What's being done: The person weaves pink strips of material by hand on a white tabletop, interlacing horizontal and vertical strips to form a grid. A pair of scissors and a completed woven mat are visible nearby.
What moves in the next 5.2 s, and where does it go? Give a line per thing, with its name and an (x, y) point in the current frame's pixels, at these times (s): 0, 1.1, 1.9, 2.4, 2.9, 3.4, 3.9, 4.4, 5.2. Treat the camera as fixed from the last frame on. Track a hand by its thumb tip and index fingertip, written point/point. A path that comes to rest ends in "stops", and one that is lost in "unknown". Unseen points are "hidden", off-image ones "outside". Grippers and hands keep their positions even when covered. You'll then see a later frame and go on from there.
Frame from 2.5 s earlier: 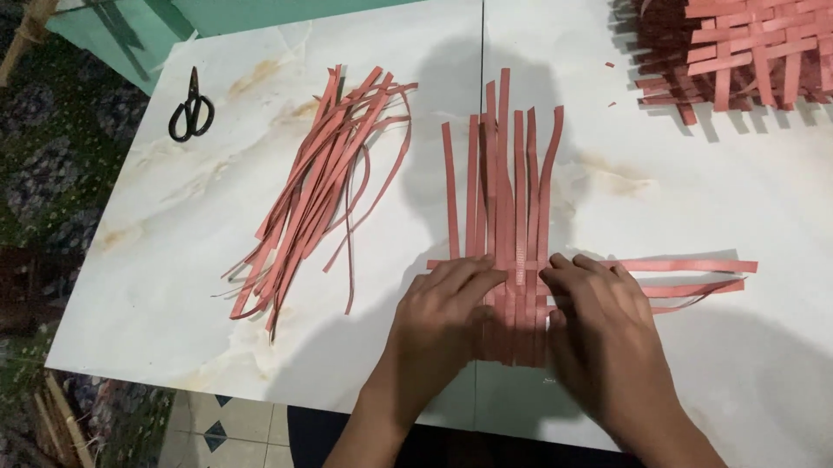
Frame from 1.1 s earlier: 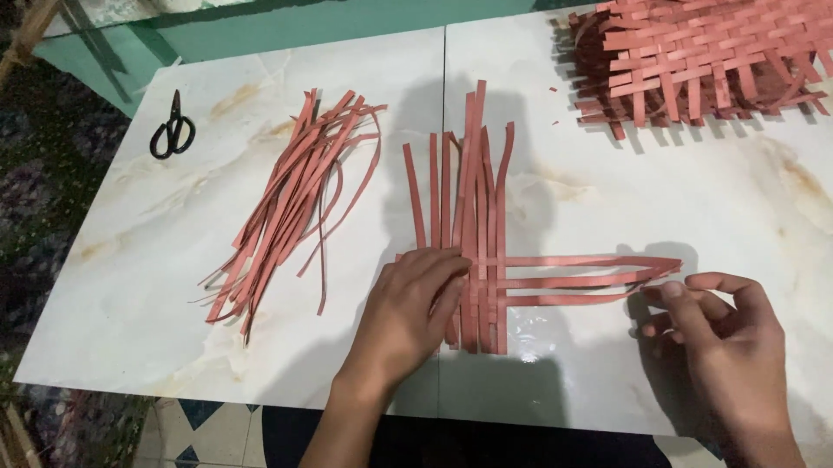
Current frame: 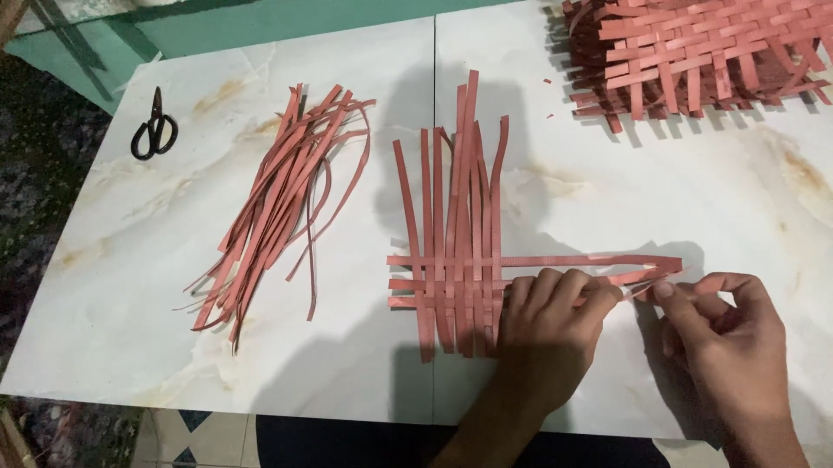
left hand: (598, 287)/(612, 297) (610, 292)/(624, 296) (615, 291)/(609, 299) (604, 287)/(606, 294) (598, 286)/(604, 297) (605, 287)/(602, 300) (603, 289)/(604, 296) (595, 286)/(603, 301) (602, 296)/(595, 278)
right hand: (663, 285)/(699, 296) (655, 304)/(642, 293) (622, 308)/(626, 294) (621, 308)/(619, 300) (619, 307)/(617, 310) (671, 293)/(648, 293) (656, 295)/(657, 305) (643, 301)/(652, 303) (746, 261)/(717, 276)

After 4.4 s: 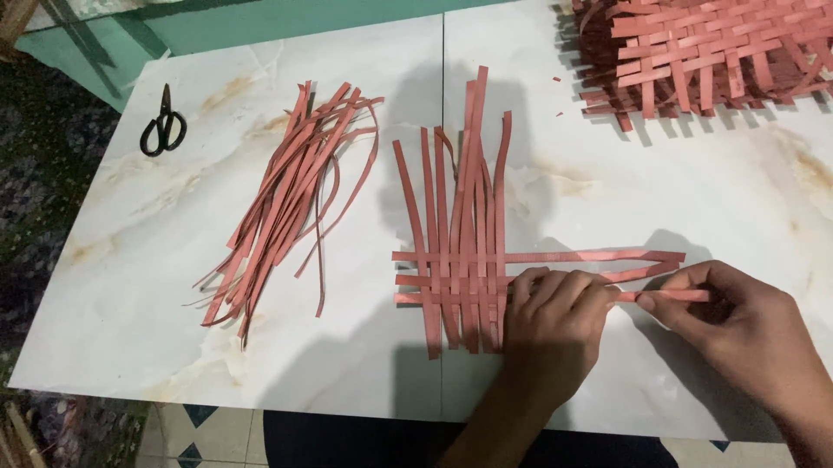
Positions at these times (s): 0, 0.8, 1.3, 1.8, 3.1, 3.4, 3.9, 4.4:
partly woven pink strip grid: (467, 257) (467, 256) (468, 251) (474, 254) (481, 261) stops
left hand: (603, 287)/(611, 303) (611, 297)/(603, 279) (469, 314)/(479, 262) (476, 313)/(488, 279) (444, 295)/(450, 271) (461, 317)/(459, 287) (471, 328)/(464, 285) (476, 333)/(466, 287)
right hand: (650, 302)/(659, 304) (754, 263)/(725, 278) (781, 281)/(733, 283) (718, 314)/(700, 287) (480, 336)/(479, 274) (489, 329)/(476, 284) stops

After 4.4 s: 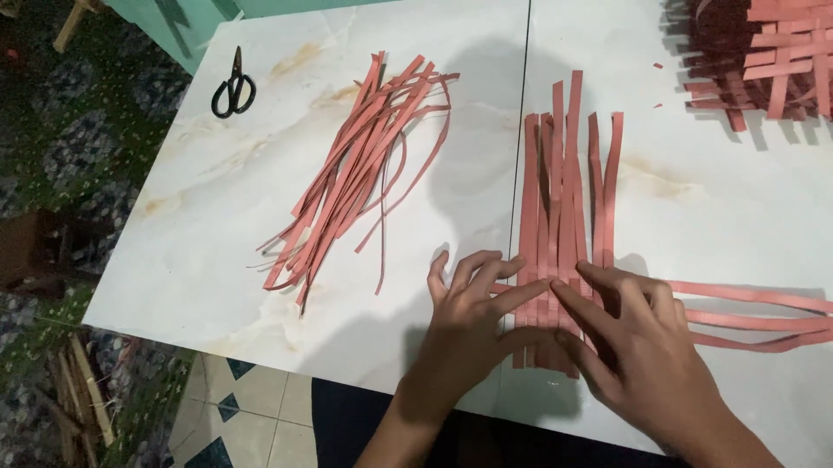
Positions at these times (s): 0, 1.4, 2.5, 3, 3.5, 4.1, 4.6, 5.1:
left hand: (547, 335)/(545, 285) (570, 340)/(558, 284) (569, 346)/(552, 292) (476, 304)/(484, 260) (385, 324)/(409, 343) (539, 330)/(543, 301) (553, 332)/(532, 264) (556, 332)/(518, 264)
right hand: (565, 337)/(553, 284) (577, 343)/(581, 268) (605, 352)/(589, 307) (621, 364)/(596, 341) (623, 355)/(596, 333) (594, 347)/(607, 300) (579, 341)/(609, 277) (577, 340)/(609, 279)

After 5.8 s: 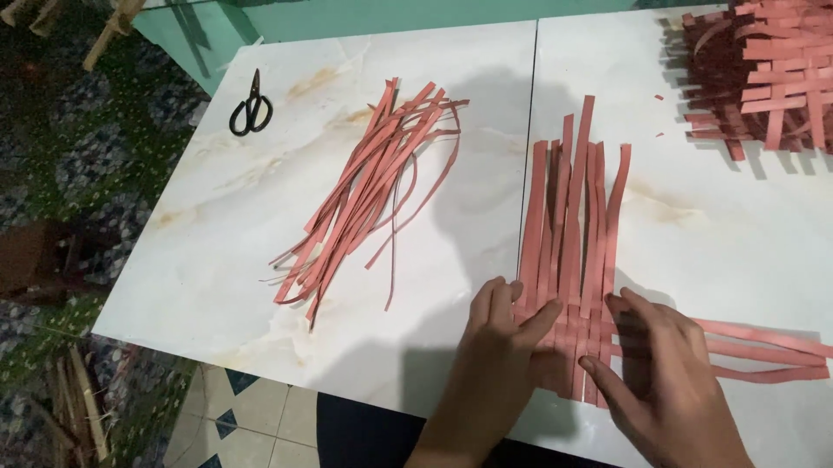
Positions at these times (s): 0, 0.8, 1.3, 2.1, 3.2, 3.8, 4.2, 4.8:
left hand: (552, 350)/(557, 300) (589, 371)/(537, 309) (547, 326)/(522, 342) (575, 369)/(530, 304) (566, 364)/(535, 303) (581, 373)/(546, 292) (562, 369)/(545, 293) (547, 357)/(544, 289)
right hand: (589, 367)/(621, 294) (591, 371)/(622, 298) (592, 372)/(620, 301) (591, 372)/(620, 303) (590, 369)/(620, 300) (590, 371)/(619, 300) (589, 370)/(617, 300) (567, 308)/(563, 261)

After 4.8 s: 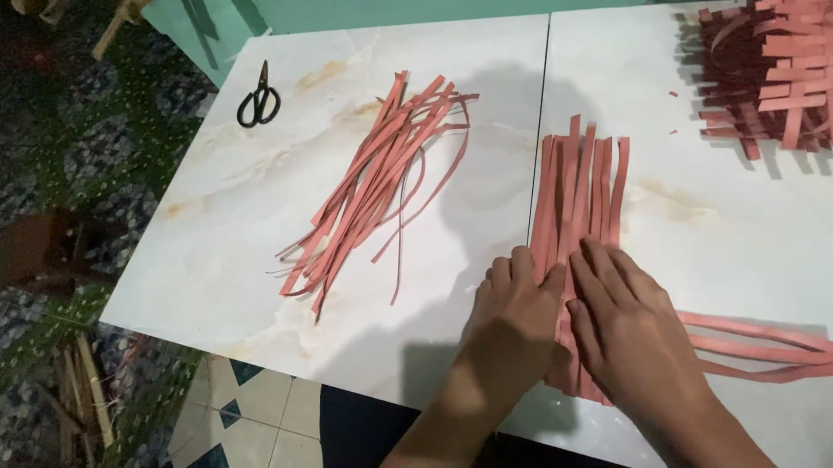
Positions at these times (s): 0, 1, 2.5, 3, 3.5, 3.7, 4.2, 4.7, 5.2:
single long pink strip: hidden hidden (736, 221) (776, 261) (806, 293) (787, 303) (821, 249) (762, 246) (763, 265)
left hand: (553, 351)/(551, 284) (568, 357)/(553, 283) (594, 422)/(594, 451) (601, 435)/outside (579, 354)/(599, 340) (610, 285)/(617, 286) (580, 317)/(614, 278) stops
right hand: (574, 302)/(571, 255) (572, 304)/(573, 257) (678, 324)/(612, 305) unknown

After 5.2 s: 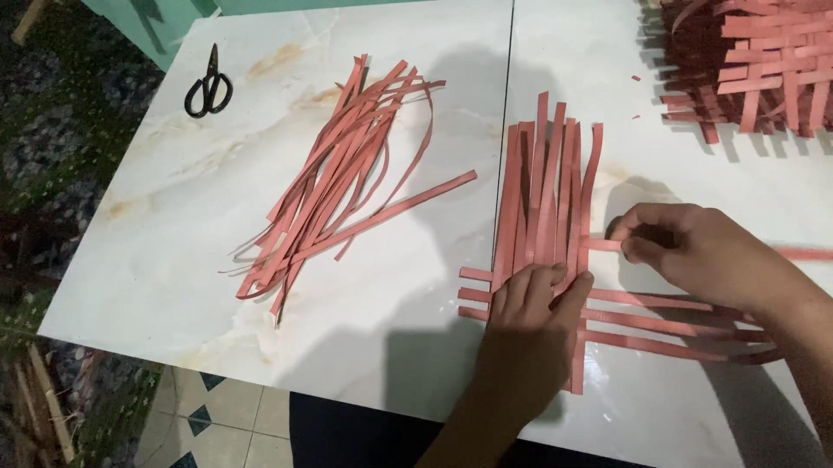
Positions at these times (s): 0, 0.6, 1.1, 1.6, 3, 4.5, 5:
single long pink strip: (729, 250) (733, 260) (720, 256) (726, 236) (687, 264) (709, 262) (705, 266)
left hand: (555, 306)/(586, 275) (553, 312)/(586, 280) (558, 307)/(577, 284) (565, 307)/(576, 279) (561, 303)/(577, 281) (567, 318)/(518, 234) (565, 315)/(536, 225)
right hand: (629, 242)/(616, 253) (615, 240)/(606, 254) (612, 229)/(600, 235) (607, 231)/(594, 238) (614, 241)/(587, 245) (609, 246)/(622, 263) (619, 262)/(614, 252)

